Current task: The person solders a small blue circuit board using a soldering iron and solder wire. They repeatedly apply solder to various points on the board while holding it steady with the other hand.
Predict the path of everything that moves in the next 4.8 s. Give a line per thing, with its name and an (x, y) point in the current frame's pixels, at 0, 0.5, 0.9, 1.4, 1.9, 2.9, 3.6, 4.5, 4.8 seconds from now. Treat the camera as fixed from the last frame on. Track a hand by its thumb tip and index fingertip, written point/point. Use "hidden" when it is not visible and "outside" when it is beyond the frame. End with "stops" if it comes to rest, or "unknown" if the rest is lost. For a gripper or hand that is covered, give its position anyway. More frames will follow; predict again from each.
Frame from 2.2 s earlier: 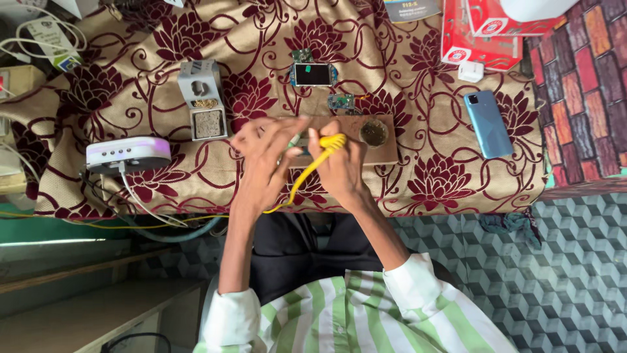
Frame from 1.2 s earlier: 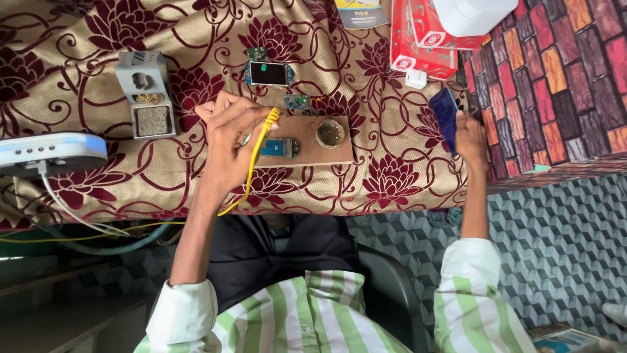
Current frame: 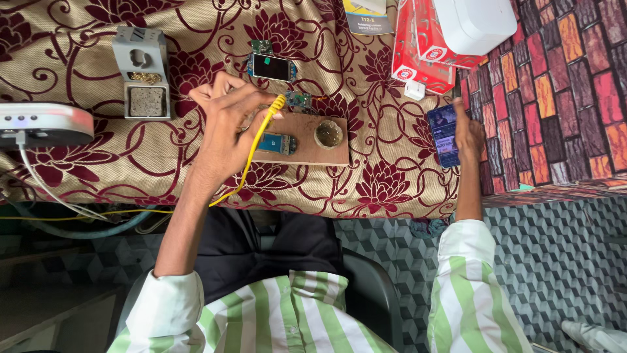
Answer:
yellow soldering iron: (278, 103) (293, 129) (331, 173) (372, 169) (384, 178) (389, 195) (412, 202) (414, 208) (408, 207)
green screwdriver with white cap: hidden hidden (239, 144) (239, 144) (224, 146) (235, 167) (243, 149) (260, 157) (247, 138)
left hand: (273, 115)/(275, 111) (289, 138)/(281, 131) (346, 209)/(363, 201) (242, 175)/(227, 153) (218, 167)/(209, 158) (227, 168)/(219, 171) (230, 147)/(226, 151) (254, 150)/(250, 154) (231, 139)/(220, 125)
right hand: (459, 100)/(456, 133) (421, 131)/(441, 126) (303, 210)/(337, 191) (388, 193)/(385, 175) (401, 197)/(394, 183) (422, 210)/(397, 198) (447, 224)/(421, 208) (452, 229)/(427, 212) (445, 228)/(420, 211)

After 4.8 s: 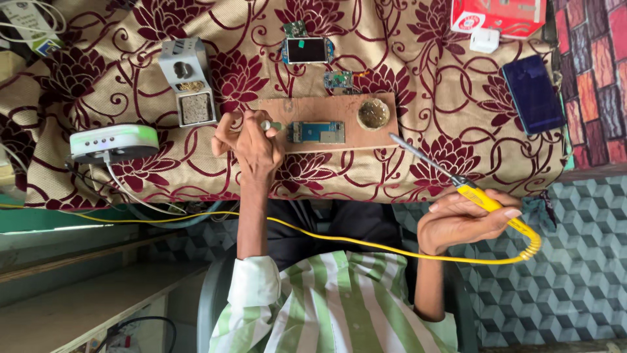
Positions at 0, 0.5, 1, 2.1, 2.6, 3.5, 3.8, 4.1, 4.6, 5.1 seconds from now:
yellow soldering iron: (468, 191) (413, 166) (408, 145) (395, 148) (389, 150) (392, 152) (390, 153) (384, 144) (394, 143) (399, 141)
green screwdriver with white cap: (273, 126) (264, 125) (260, 134) (264, 135) (260, 134) (260, 134) (258, 135) (261, 142) (280, 129) (281, 117)
left hand: (267, 127)/(255, 114) (267, 122)/(264, 113) (268, 132)/(271, 129) (279, 134)/(273, 130) (275, 133)/(270, 131) (275, 133)/(269, 131) (272, 131)/(266, 129) (274, 142)/(271, 137) (295, 131)/(296, 127) (282, 126)/(287, 116)
right hand: (518, 218)/(485, 195) (455, 174)/(429, 160) (450, 154)/(423, 142) (440, 148)/(413, 147) (434, 150)/(408, 150) (425, 154)/(409, 152) (430, 153)/(405, 153) (425, 150)/(400, 146) (432, 155)/(408, 145) (437, 153)/(413, 144)

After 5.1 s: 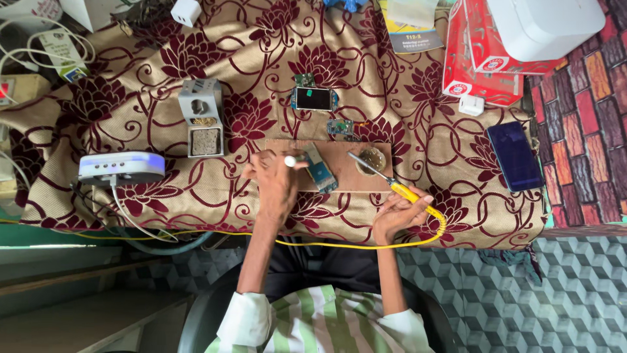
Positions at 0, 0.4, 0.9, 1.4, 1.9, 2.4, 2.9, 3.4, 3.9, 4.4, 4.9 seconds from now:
yellow soldering iron: (398, 187) (394, 188) (393, 192) (395, 194) (407, 191) (409, 192) (407, 192) (376, 194) (353, 182) (348, 184) (346, 184)
green screwdriver with white cap: (296, 160) (283, 149) (285, 139) stops
left hand: (292, 166)/(299, 157) (277, 156)/(284, 146) (283, 148)/(288, 140) (288, 149)/(289, 143) stops
right hand: (431, 201)/(410, 190) (431, 201)/(409, 193) (430, 203)/(408, 193) (431, 205)/(408, 197) (443, 208)/(418, 198) (442, 204)/(425, 199) (441, 204)/(422, 199) (417, 200)/(393, 197) (382, 190)/(365, 186) (376, 189)/(360, 185) (373, 189)/(359, 187)

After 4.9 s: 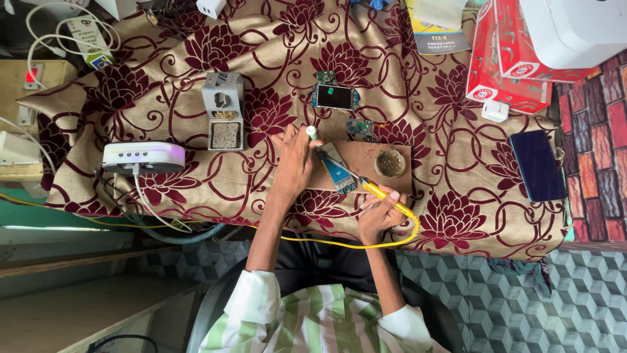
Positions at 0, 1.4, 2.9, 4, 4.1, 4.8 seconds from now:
yellow soldering iron: (368, 185) (352, 174) (365, 179) (374, 182) stops
right hand: (396, 193)/(381, 190) (358, 170)/(361, 176) (389, 179)/(383, 186) (405, 187)/(389, 185) stops

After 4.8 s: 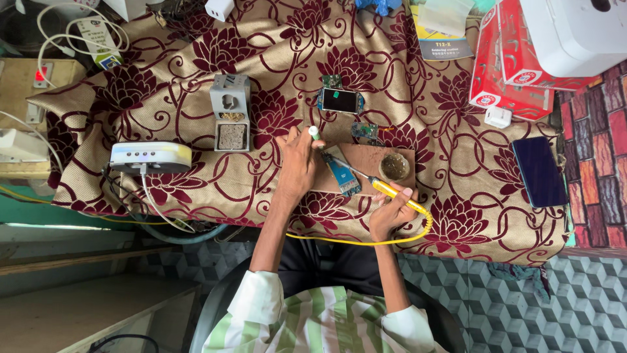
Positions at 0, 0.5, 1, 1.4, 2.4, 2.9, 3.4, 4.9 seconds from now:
yellow soldering iron: (378, 184) (379, 185) (379, 184) (376, 185) (367, 182) (359, 176) (387, 179) (378, 181)
right hand: (409, 190)/(392, 185) (410, 191)/(393, 184) (411, 191)/(393, 184) (406, 190)/(389, 185) (385, 180)/(379, 183) (367, 177)/(369, 176) (414, 187)/(401, 182) (399, 185)/(389, 183)

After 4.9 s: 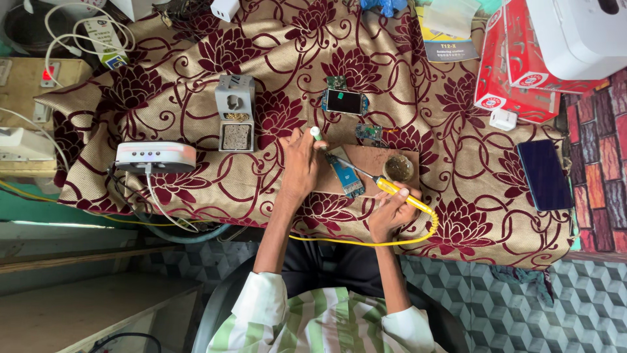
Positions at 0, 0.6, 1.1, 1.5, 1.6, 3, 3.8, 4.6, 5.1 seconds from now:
yellow soldering iron: (383, 183) (382, 182) (381, 182) (381, 182) (381, 182) (385, 182) (415, 191) (417, 181) (413, 191)
green screwdriver with white cap: (317, 136) (316, 136) (319, 135) (318, 136) (319, 136) (320, 149) (313, 159) (315, 174) (302, 168)
small blue circuit board: (345, 173) (345, 173) (345, 173) (345, 173) (345, 173) (351, 170) (359, 178) (356, 175) (357, 172)
left hand: (312, 146)/(322, 144) (310, 143)/(322, 146) (311, 145)/(322, 146) (313, 145)/(322, 146) (313, 144)/(323, 146) (314, 159)/(327, 154) (312, 168)/(320, 166) (309, 179)/(320, 175) (304, 174)/(309, 171)
right hand: (405, 188)/(395, 186) (404, 188)/(393, 186) (402, 187)/(392, 185) (403, 188)/(392, 186) (403, 187)/(392, 185) (398, 190)/(394, 182) (438, 202)/(425, 191) (447, 188)/(427, 181) (445, 199)/(424, 190)

